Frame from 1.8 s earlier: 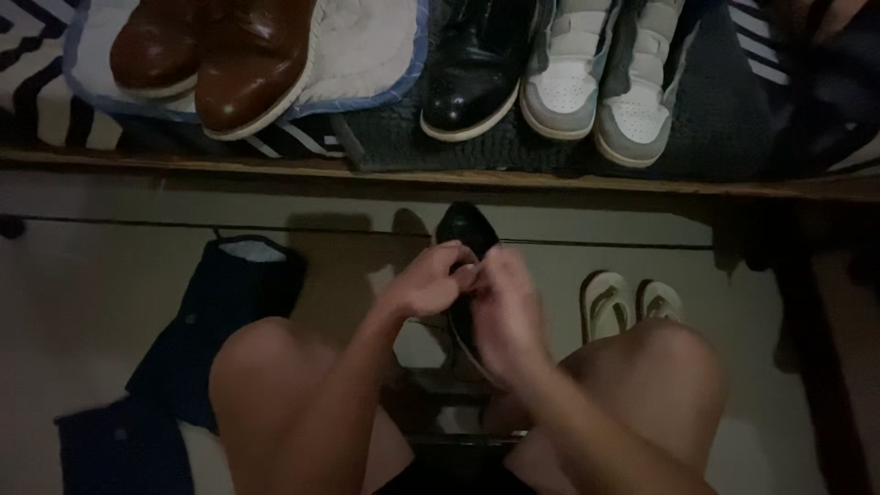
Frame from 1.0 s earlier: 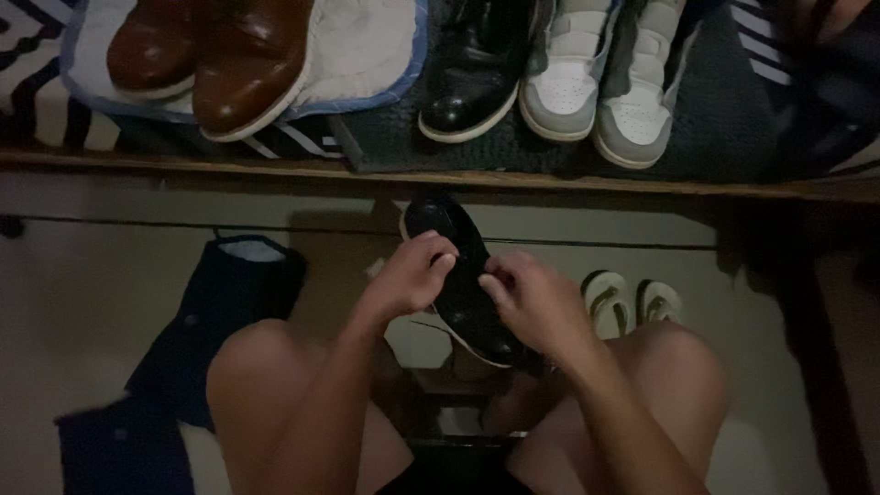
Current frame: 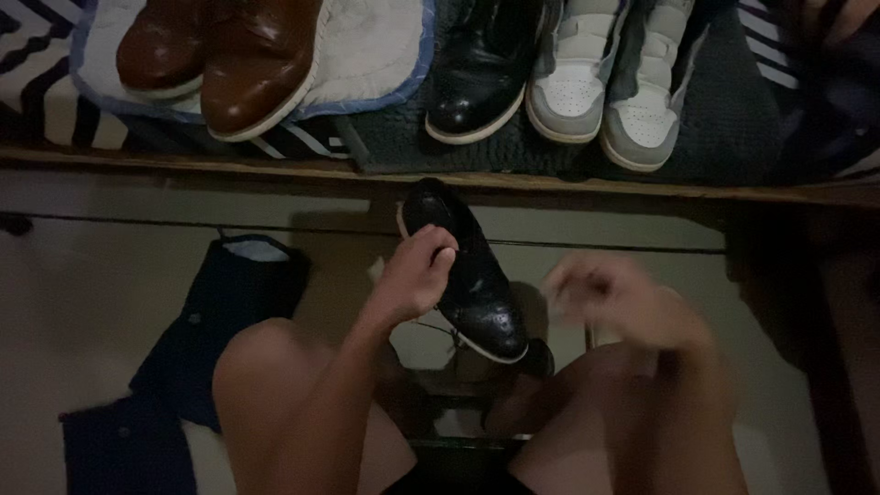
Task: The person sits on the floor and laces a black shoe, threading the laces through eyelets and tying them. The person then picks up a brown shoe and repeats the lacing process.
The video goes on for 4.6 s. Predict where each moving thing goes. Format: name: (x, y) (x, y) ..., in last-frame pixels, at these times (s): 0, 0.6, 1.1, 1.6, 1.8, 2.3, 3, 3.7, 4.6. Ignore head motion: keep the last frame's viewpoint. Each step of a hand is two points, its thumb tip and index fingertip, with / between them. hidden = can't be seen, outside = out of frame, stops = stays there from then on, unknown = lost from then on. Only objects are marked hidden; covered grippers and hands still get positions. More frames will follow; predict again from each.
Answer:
black leather shoe with white sole: (465, 275) (478, 288) (482, 285) (464, 295) (470, 299) (474, 304) (471, 307) (483, 319) (476, 301)
black shoelace: (481, 272) (480, 269) (525, 252) (537, 246) (505, 247) (496, 270) (480, 279) (474, 283) (523, 272)
left hand: (447, 248)/(451, 253) (467, 265)/(469, 268) (457, 265)/(456, 269) (449, 267)/(450, 269) (453, 271)/(455, 273) (443, 265)/(444, 268) (453, 266)/(457, 268) (457, 267)/(460, 273) (462, 265)/(465, 267)
right hand: (567, 289)/(556, 285) (484, 277)/(478, 277) (549, 244)/(564, 253) (579, 256)/(589, 242) (536, 281)/(523, 242) (513, 276)/(515, 279) (483, 290)/(481, 283) (488, 291)/(483, 285) (533, 251)/(535, 249)

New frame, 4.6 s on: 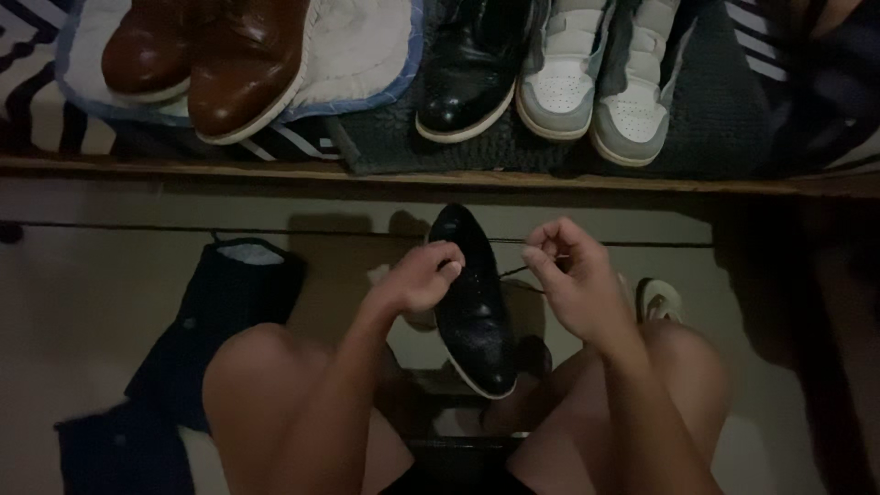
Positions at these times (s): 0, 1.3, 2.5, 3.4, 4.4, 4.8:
black leather shoe with white sole: (472, 300) (479, 300) (463, 297) (459, 295) (460, 292) (472, 260)
black shoelace: (517, 269) (474, 281) (526, 269) (467, 285) (467, 277) (497, 254)
left hand: (457, 264)/(460, 265) (460, 269)/(462, 271) (443, 267)/(445, 268) (446, 259)/(449, 263) (444, 251)/(447, 254) (456, 247)/(456, 251)
right hand: (526, 248)/(528, 246) (481, 290)/(480, 285) (571, 255)/(572, 259) (463, 304)/(470, 308) (471, 281)/(476, 276) (511, 245)/(518, 253)

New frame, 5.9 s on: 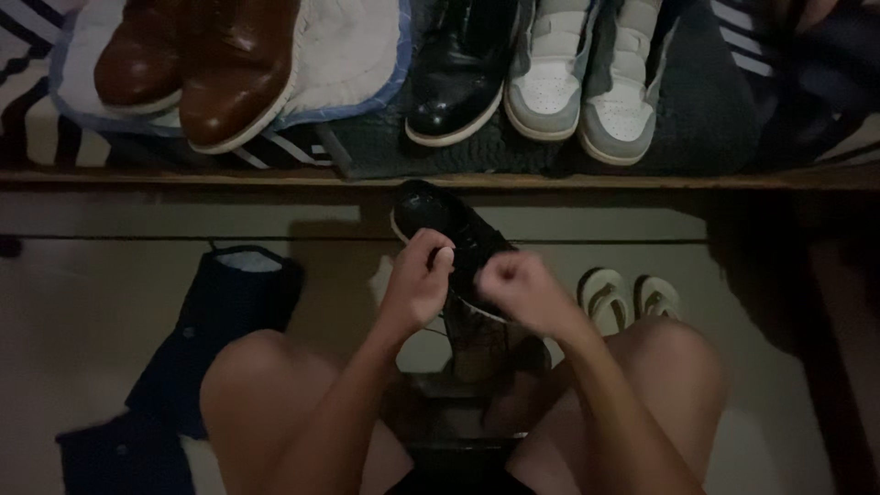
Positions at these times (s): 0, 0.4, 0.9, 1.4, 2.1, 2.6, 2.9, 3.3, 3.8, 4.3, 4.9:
black leather shoe with white sole: (465, 253) (473, 254) (469, 253) (478, 256) (476, 299) (475, 304) (486, 304) (470, 303) (461, 308) (471, 314) (478, 314)
black shoelace: (473, 267) (486, 251) (486, 259) (453, 314) (480, 287) (505, 287) (508, 283) (558, 268) (489, 286) (478, 308) (521, 291)
left hand: (449, 246)/(449, 252) (456, 249)/(457, 254) (456, 248)/(455, 255) (449, 246)/(451, 252) (460, 268)/(461, 274) (447, 270)/(446, 278) (451, 270)/(452, 278) (450, 274)/(449, 282) (446, 278)/(447, 286) (454, 284)/(455, 288) (455, 281)/(456, 286)
right hand: (479, 285)/(487, 300) (495, 248)/(506, 272) (489, 264)/(502, 273) (451, 387)/(466, 388) (494, 299)/(493, 303) (514, 304)/(526, 300) (538, 255)/(557, 274) (685, 190)/(674, 238) (501, 280)/(494, 277) (485, 311)/(481, 318) (541, 282)/(554, 295)

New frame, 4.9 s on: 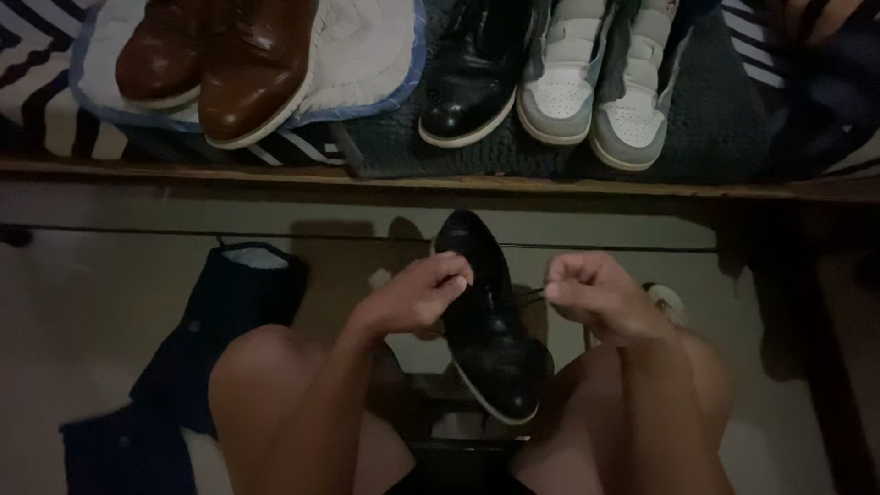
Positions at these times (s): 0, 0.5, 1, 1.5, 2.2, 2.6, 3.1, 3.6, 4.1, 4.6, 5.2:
black leather shoe with white sole: (485, 316) (494, 312) (467, 305) (481, 341) (475, 321) (483, 326) (488, 333) (479, 330) (471, 321) stops
black shoelace: (529, 294) (570, 259) (539, 267) (562, 234) (484, 322) (488, 312) (510, 315) (500, 314) (586, 272) (491, 299) (479, 305)
left hand: (463, 282)/(464, 288) (469, 287)/(467, 295) (454, 282)/(455, 287) (476, 313)/(475, 319) (459, 288)/(458, 296) (456, 281)/(460, 288) (454, 277)/(456, 288) (454, 272)/(454, 283) (449, 278)/(449, 288) stops
right hand: (549, 286)/(561, 299) (645, 209)/(636, 229) (537, 268)/(539, 275) (587, 221)/(583, 214) (499, 343)/(484, 323) (498, 326)/(498, 321) (516, 332)/(514, 323) (510, 327)/(515, 320) (692, 240)/(682, 214) (508, 312)/(493, 286) (488, 308)/(483, 301)

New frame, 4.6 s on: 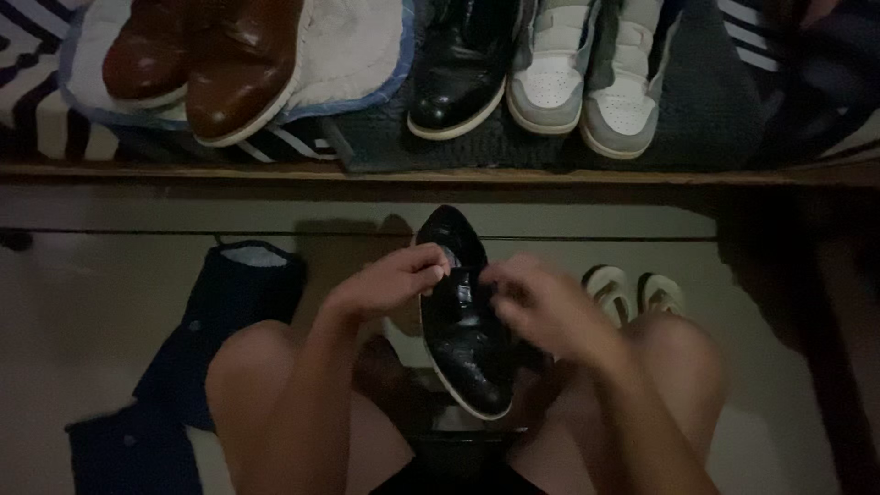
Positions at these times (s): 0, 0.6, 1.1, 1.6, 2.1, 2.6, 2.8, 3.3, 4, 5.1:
black leather shoe with white sole: (462, 312) (461, 309) (463, 293) (472, 291) (463, 278) (452, 270) (458, 267) (449, 261) (447, 247) (451, 300)
black shoelace: (483, 290) (470, 296) (427, 320) (432, 339) (444, 334) (428, 321) (449, 292) (453, 286) (467, 307) hidden
left hand: (441, 272)/(442, 280) (439, 267)/(439, 277) (449, 264)/(450, 270) (450, 253)/(450, 263) (450, 250)/(453, 259) (450, 246)/(447, 255) (444, 246)/(447, 258) (431, 249)/(438, 261) (420, 253)/(425, 251) (409, 259)/(407, 265)
right hand: (500, 303)/(485, 278) (479, 299)/(474, 292) (400, 382)/(400, 362) (377, 435)/(365, 408) (396, 417)/(378, 398) (458, 307)/(442, 297) (469, 297)/(455, 282) (453, 271)/(471, 282) (483, 325)/(490, 322) (510, 274)/(502, 297)

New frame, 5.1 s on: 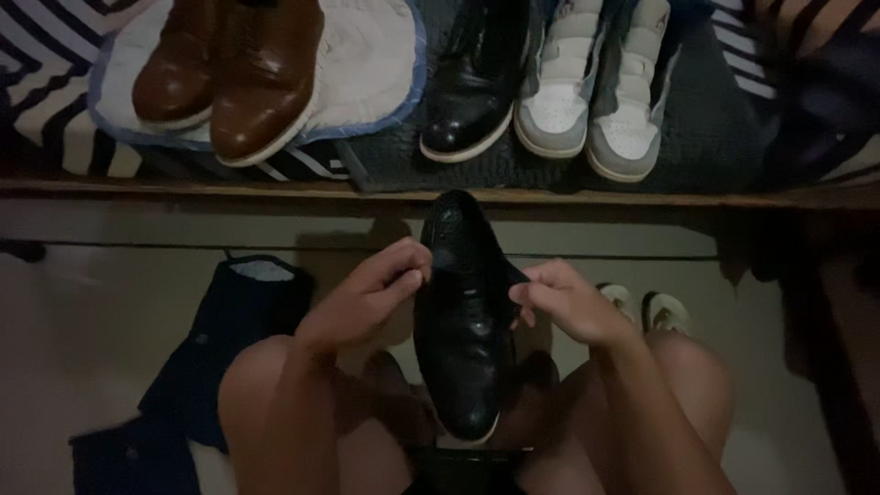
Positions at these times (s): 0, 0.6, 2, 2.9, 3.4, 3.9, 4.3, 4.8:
black leather shoe with white sole: (461, 316) (362, 110) (398, 52) stops
brown leather shoe with white sole: (267, 74) (267, 74) (249, 68) (478, 340) (481, 322) (470, 311) stops
left hand: (421, 276)/(420, 282) (265, 205)/(274, 179) (294, 184)/(311, 182) (478, 312)/(481, 282) (467, 305)/(463, 296) (459, 301)/(452, 294) (451, 295)/(443, 286) (449, 284)/(445, 285)
right hand: (519, 291)/(511, 314) (435, 80)/(439, 117) (238, 5)/(261, 14) (481, 301)/(484, 302) (495, 298)/(495, 291) (468, 314)/(477, 309) (482, 284)/(490, 288) (485, 277)/(489, 277)

